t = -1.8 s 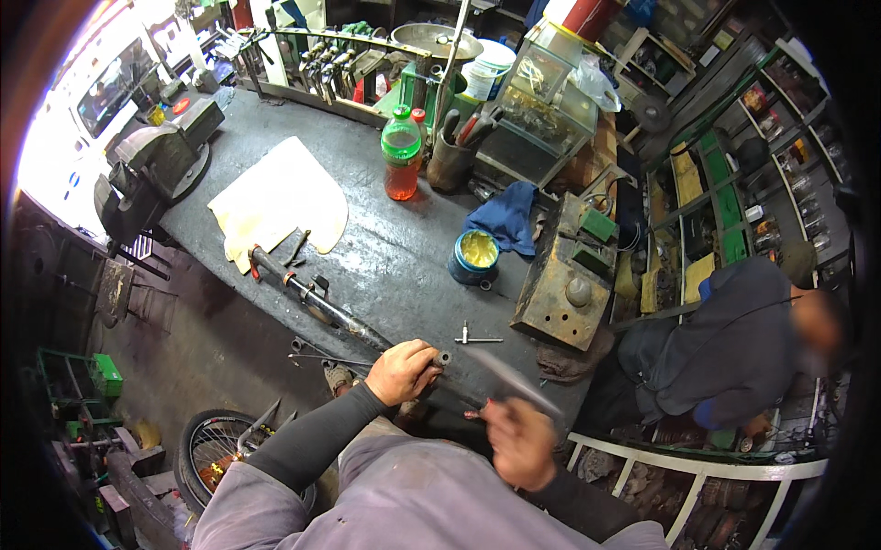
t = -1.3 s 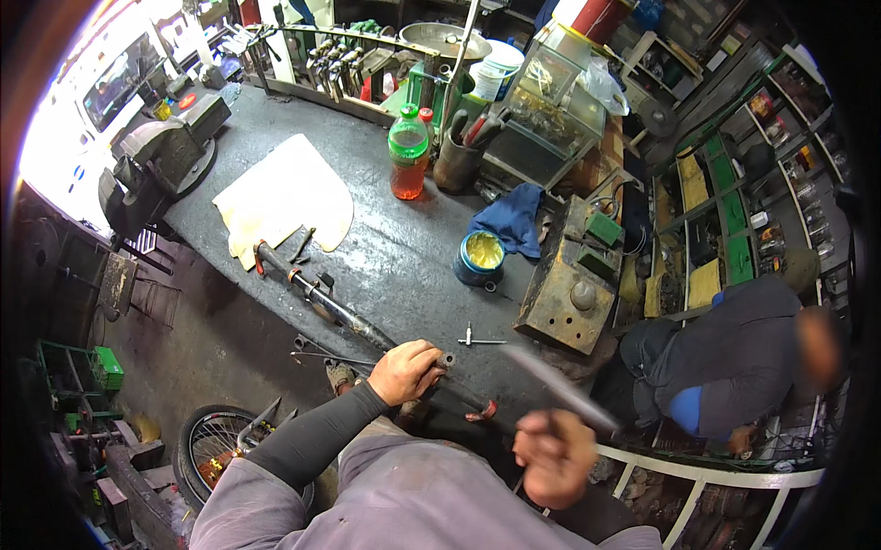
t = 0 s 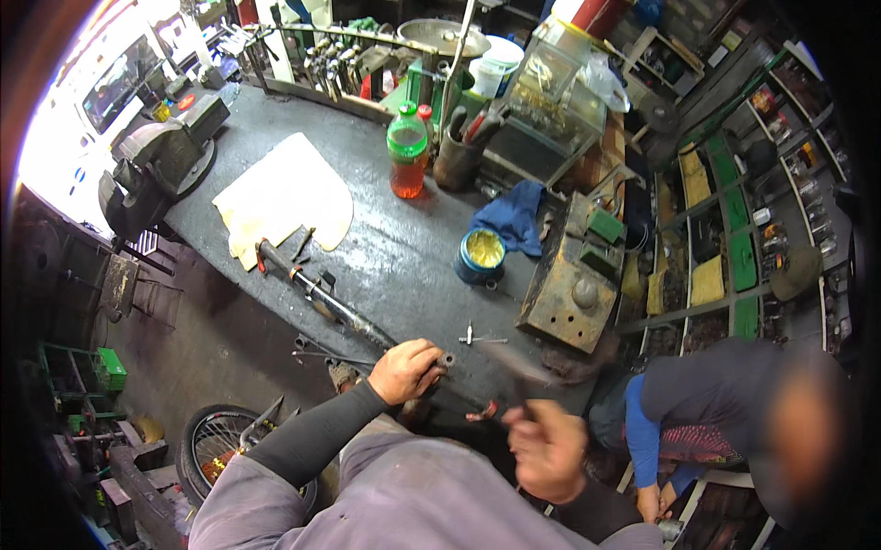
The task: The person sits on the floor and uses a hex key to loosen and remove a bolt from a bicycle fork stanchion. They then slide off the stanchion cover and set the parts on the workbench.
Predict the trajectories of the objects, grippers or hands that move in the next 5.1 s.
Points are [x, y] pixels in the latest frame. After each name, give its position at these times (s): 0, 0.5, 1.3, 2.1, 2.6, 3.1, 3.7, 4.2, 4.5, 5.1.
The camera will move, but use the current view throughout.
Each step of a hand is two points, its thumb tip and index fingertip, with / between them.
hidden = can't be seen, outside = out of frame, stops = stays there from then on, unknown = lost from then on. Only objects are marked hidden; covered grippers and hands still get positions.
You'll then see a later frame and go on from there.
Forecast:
small T-shaped metal hammer: [520, 382] [522, 363] [504, 375] [498, 369] [489, 389] [557, 425] [588, 426] [475, 378] [471, 379] [534, 406]
long steel socket tube: [446, 360] [438, 362] [391, 317] [422, 353] [426, 365] [439, 364] stops
left hand: [439, 370]/[441, 353] [435, 369]/[439, 356] [412, 337]/[411, 327] [428, 366]/[432, 357] [427, 370]/[434, 356] [433, 372]/[440, 356] stops
right hand: [510, 435]/[519, 429] [494, 388]/[497, 393] [486, 390]/[489, 400] [484, 389]/[490, 392] [488, 413]/[493, 389] [505, 429]/[510, 410] [517, 431]/[518, 410] [485, 407]/[492, 399] [480, 412]/[488, 403] [501, 418]/[500, 416]

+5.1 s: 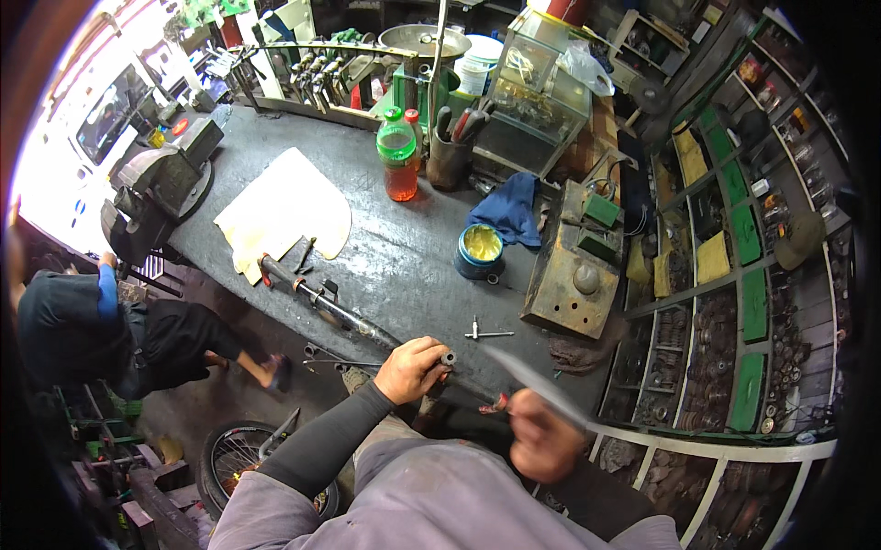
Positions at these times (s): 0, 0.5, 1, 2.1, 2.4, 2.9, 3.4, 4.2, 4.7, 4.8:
small T-shaped metal hammer: [535, 390] [518, 367] [522, 368] [521, 348] stops
long steel socket tube: [447, 359] [417, 340] [396, 321] [445, 287] [431, 287] [420, 297] stops
thin silver T-handle key: [485, 333] [485, 333] [485, 333] [485, 333] [485, 333] [485, 333] [485, 333] [473, 325] [468, 353] [454, 361]
left hand: [443, 368]/[447, 353] [434, 352]/[430, 345] [418, 333]/[417, 323] [455, 303]/[443, 303] [427, 303]/[414, 298] [409, 380]/[411, 353] [407, 379]/[413, 353] [424, 383]/[418, 352] [429, 380]/[419, 355] [432, 379]/[421, 353]
right hand: [506, 406]/[506, 405] [505, 385]/[507, 387] [514, 383]/[523, 386] [477, 369]/[479, 349] [457, 393]/[464, 368] [456, 374]/[447, 356] [437, 369]/[424, 359] [473, 344]/[462, 333] [469, 356]/[461, 350] [465, 365]/[458, 360]

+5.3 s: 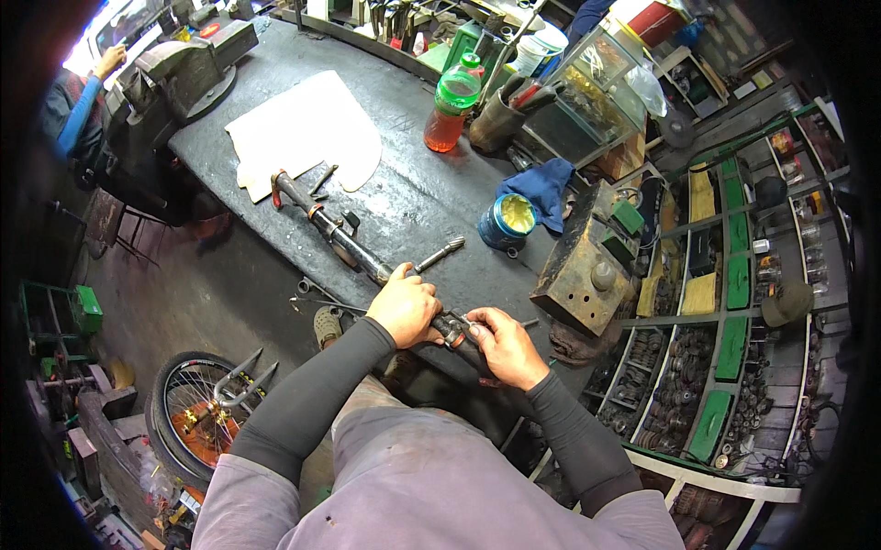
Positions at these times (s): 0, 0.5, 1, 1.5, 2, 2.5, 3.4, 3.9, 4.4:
small T-shaped metal hammer: [529, 324] [529, 324] [529, 324] [529, 324] [529, 324] [524, 342] [481, 342] [489, 351] [607, 425]
black bicycle fork with red ends: [383, 275] [387, 275] [390, 275] [389, 278] [399, 291] [390, 285] stops
left hand: [437, 342]/[428, 314] [440, 341]/[432, 314] [445, 340]/[435, 316] [444, 340]/[438, 313] [461, 338]/[468, 322] [447, 334]/[457, 323] [457, 335]/[462, 320] stops
right hand: [473, 328]/[470, 318] [471, 329]/[469, 325] [480, 330]/[478, 326] [477, 331]/[473, 327] [468, 334]/[472, 335] [519, 357]/[529, 352] [482, 364]/[490, 367] [485, 372]/[496, 370] [519, 394]/[525, 379]

